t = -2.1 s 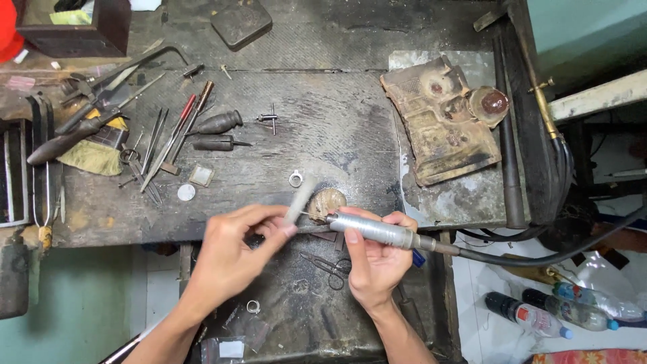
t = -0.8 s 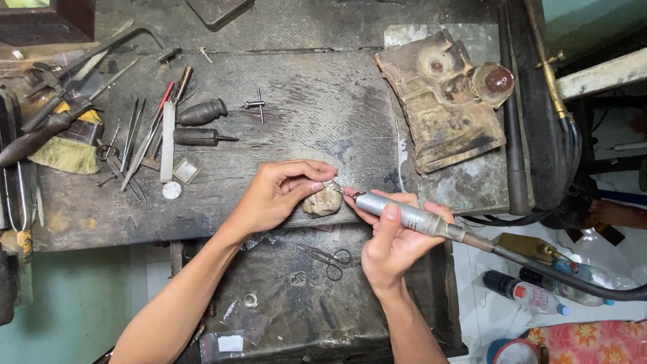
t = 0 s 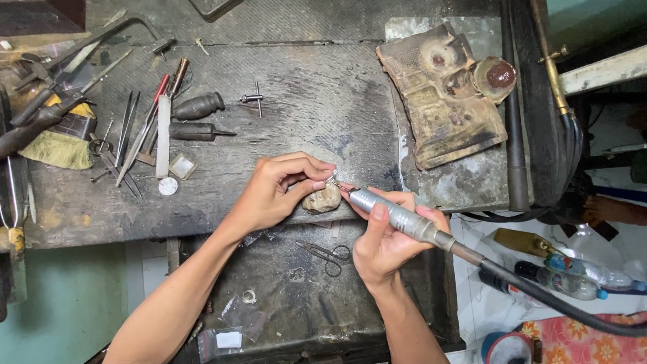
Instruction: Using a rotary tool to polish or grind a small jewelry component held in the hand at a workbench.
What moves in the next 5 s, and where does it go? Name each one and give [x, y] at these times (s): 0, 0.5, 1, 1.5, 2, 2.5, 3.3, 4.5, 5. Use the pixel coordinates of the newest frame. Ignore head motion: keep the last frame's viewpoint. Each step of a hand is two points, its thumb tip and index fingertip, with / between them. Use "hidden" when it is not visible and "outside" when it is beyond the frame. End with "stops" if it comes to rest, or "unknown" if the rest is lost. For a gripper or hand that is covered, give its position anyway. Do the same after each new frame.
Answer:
silver rotary tool handpiece: [395, 214] [390, 213] [391, 217] [399, 217] [394, 215] [390, 215] [387, 217] [387, 218] [421, 213]
right hand: [386, 205]/[421, 208] [368, 201]/[382, 192] [373, 205]/[383, 198] [378, 206]/[405, 199] [371, 206]/[398, 205] [364, 204]/[392, 202] [356, 204]/[374, 195] [349, 200]/[366, 191] [391, 205]/[438, 202]

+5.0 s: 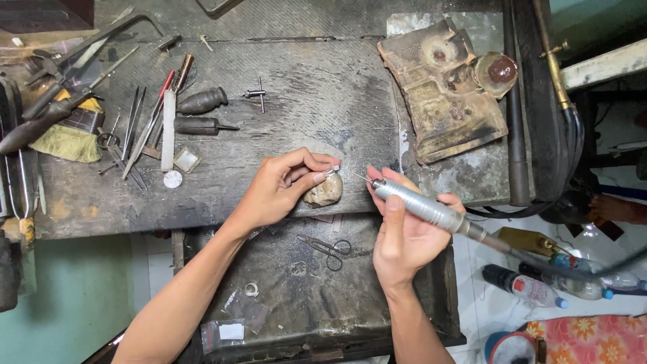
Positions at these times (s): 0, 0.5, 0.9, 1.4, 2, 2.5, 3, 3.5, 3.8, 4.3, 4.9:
silver rotary tool handpiece: [420, 205] [404, 206] [396, 205] [386, 212] [382, 215] [381, 215] [403, 212] [415, 197] [404, 205] [395, 206] [385, 210]
right hand: [390, 197]/[436, 195] [387, 200]/[405, 192] [377, 195]/[396, 192] [357, 196]/[378, 189] [347, 198]/[364, 187] [345, 197]/[362, 187] [370, 198]/[387, 185] [409, 193]/[422, 178] [390, 199]/[404, 190] [379, 194]/[400, 191] [355, 194]/[372, 184]

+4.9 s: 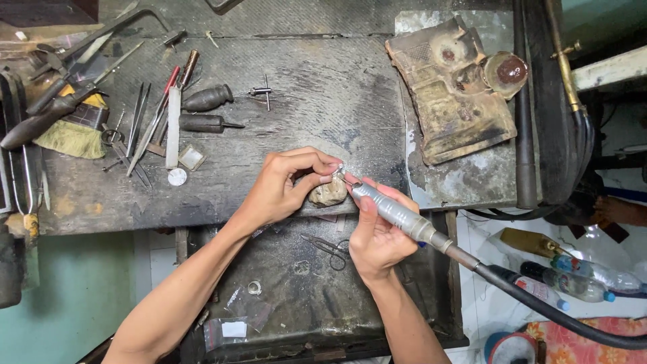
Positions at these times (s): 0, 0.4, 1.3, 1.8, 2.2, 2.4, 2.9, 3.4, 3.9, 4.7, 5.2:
silver rotary tool handpiece: [392, 210] [393, 210] [416, 213] [410, 206] stops
silver ring: [339, 171] [339, 172] [340, 170] [334, 167] [327, 162] [322, 157] [320, 156] [321, 158] [325, 162] [294, 170] [290, 172]
left hand: [331, 176]/[330, 177] [333, 176]/[332, 178] [333, 177]/[336, 173] [326, 175]/[339, 158] [323, 170]/[332, 150] [319, 165]/[327, 145] [316, 161]/[327, 149] [316, 163]/[327, 149] [323, 174]/[328, 151] [290, 176]/[302, 139] [307, 252]/[320, 239]
right hand: [363, 194]/[379, 184] [361, 193]/[376, 184] [388, 197]/[397, 186] [389, 195]/[405, 187] [391, 193]/[411, 183] stops

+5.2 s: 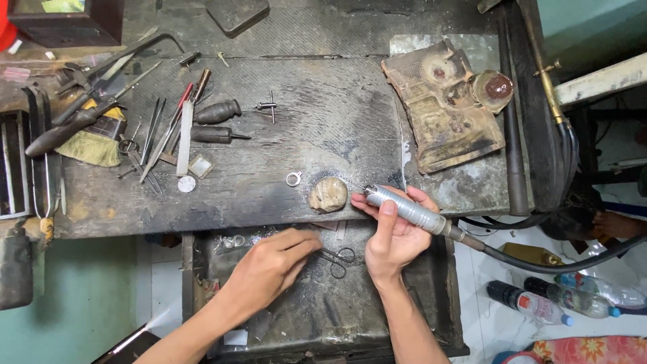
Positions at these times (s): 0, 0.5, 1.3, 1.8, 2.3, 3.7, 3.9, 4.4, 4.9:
silver rotary tool handpiece: [406, 209] [406, 211] [389, 223] [386, 224] [392, 220] [413, 213] [412, 209] [409, 208] [397, 216]
silver ring: [293, 179] [293, 179] [293, 179] [293, 179] [293, 179] [337, 179] stops
white wax stick: [185, 139] [185, 139] [286, 177] [312, 189] [236, 138] [166, 127] stops
left hand: [308, 257]/[321, 244] [197, 156]/[206, 142] [288, 209]/[284, 185] [308, 218]/[309, 198] [231, 158]/[231, 146] [331, 182]/[339, 170] [328, 182]/[339, 173] [330, 184]/[336, 179] [330, 186]/[333, 182]
right hand: [386, 201]/[406, 191] [388, 201]/[408, 190] [367, 215]/[384, 201] [360, 217]/[380, 204] [368, 213]/[386, 202] [394, 203]/[427, 193] [392, 200]/[424, 193] [400, 205]/[409, 194] [380, 206]/[400, 202]

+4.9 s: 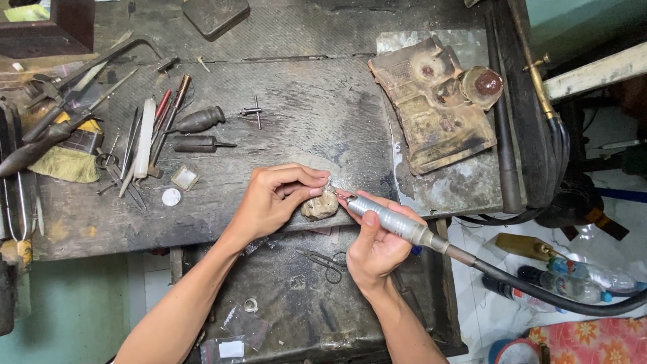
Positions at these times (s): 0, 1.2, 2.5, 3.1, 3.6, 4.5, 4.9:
silver rotary tool handpiece: [390, 219] [389, 219] [388, 217] [386, 217] [386, 218] [407, 217] [403, 208]
right hand: [373, 211]/[393, 205] [371, 208]/[391, 204] [355, 204]/[372, 197] [353, 203]/[370, 195] [351, 204]/[371, 195] [375, 206]/[412, 201] [385, 205]/[422, 200]

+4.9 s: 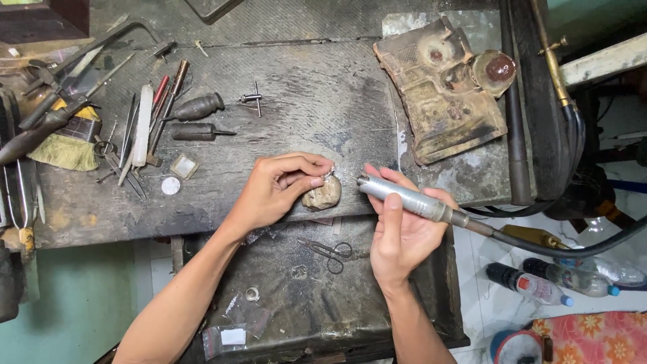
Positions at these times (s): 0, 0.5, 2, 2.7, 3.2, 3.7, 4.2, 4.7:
silver rotary tool handpiece: [405, 198] [391, 212] [393, 217] [380, 217] [380, 216] [380, 216] [383, 216] [399, 219]
right hand: [386, 195]/[425, 191] [371, 202]/[403, 207] [369, 205]/[398, 207] [353, 206]/[381, 208] [351, 204]/[379, 202] [349, 204]/[375, 200] [349, 202]/[375, 198] [366, 202]/[394, 202]

